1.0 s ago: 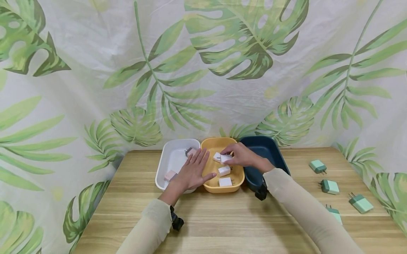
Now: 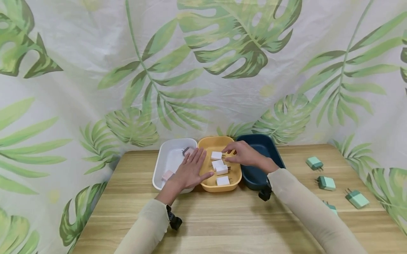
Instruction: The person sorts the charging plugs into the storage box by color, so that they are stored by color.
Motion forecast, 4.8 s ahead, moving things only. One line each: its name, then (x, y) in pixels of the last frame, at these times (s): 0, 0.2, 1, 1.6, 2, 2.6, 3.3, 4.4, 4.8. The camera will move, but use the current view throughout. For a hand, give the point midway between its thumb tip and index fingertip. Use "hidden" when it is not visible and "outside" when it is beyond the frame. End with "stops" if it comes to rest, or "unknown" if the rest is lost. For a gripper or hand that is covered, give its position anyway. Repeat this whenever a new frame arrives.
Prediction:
green charger plug: (331, 209) (331, 209) (331, 209) (331, 209) (331, 209) (331, 209) (331, 209) (325, 209) (322, 202)
right hand: (216, 156) (221, 156) (246, 159) (273, 166) (289, 177) (304, 195) (311, 207) (313, 208) (309, 201)

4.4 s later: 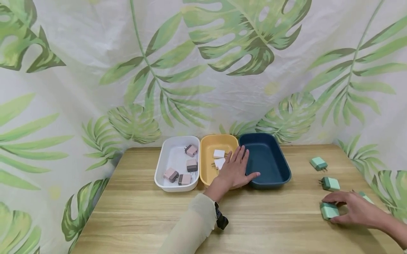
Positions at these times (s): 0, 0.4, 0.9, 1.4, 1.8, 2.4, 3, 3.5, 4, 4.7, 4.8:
green charger plug: (329, 211) (327, 204) (320, 190) (308, 180) (301, 173) (286, 164) (274, 157) (267, 153) (263, 162) stops
right hand: (316, 209) (313, 202) (307, 190) (296, 180) (289, 174) (275, 163) (264, 155) (257, 152) (254, 150) (259, 151) (261, 151)

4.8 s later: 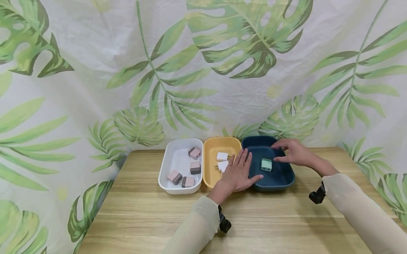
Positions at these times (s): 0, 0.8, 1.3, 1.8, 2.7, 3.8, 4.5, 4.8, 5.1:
green charger plug: (335, 188) (335, 188) (335, 188) (335, 188) (334, 185) (334, 186) (329, 179) (325, 174) (321, 171)
right hand: (264, 153) (283, 159) (295, 167) (307, 176) (319, 184) (321, 186) (315, 178) (312, 175) (307, 171)

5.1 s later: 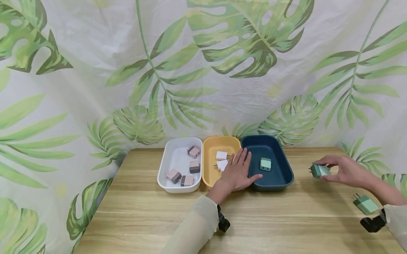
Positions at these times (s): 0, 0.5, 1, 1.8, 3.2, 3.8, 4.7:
green charger plug: (320, 171) (312, 168) (301, 167) (287, 170) (273, 178) stops
right hand: (306, 171) (299, 168) (288, 167) (274, 170) (278, 171) (293, 173) (318, 180)

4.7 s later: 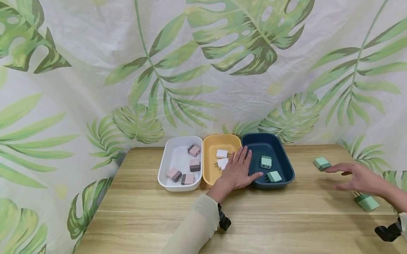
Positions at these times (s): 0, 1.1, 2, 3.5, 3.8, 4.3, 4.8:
green charger plug: (367, 202) (367, 202) (366, 202) (345, 190) (338, 184) (327, 175) (318, 168)
right hand: (319, 178) (345, 195) (348, 201) (332, 189) (325, 184) (315, 174) (306, 168)

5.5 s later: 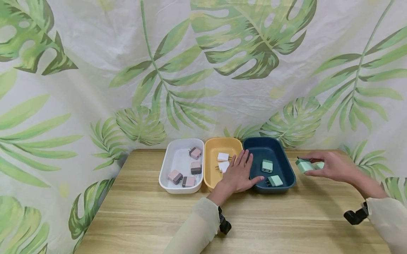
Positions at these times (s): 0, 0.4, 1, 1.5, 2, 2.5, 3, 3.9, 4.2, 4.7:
green charger plug: (305, 167) (296, 165) (286, 163) (277, 166) stops
right hand: (293, 165) (284, 163) (274, 162) (275, 162) (276, 161) (282, 160) (291, 160) (305, 165) (308, 167) (310, 169)

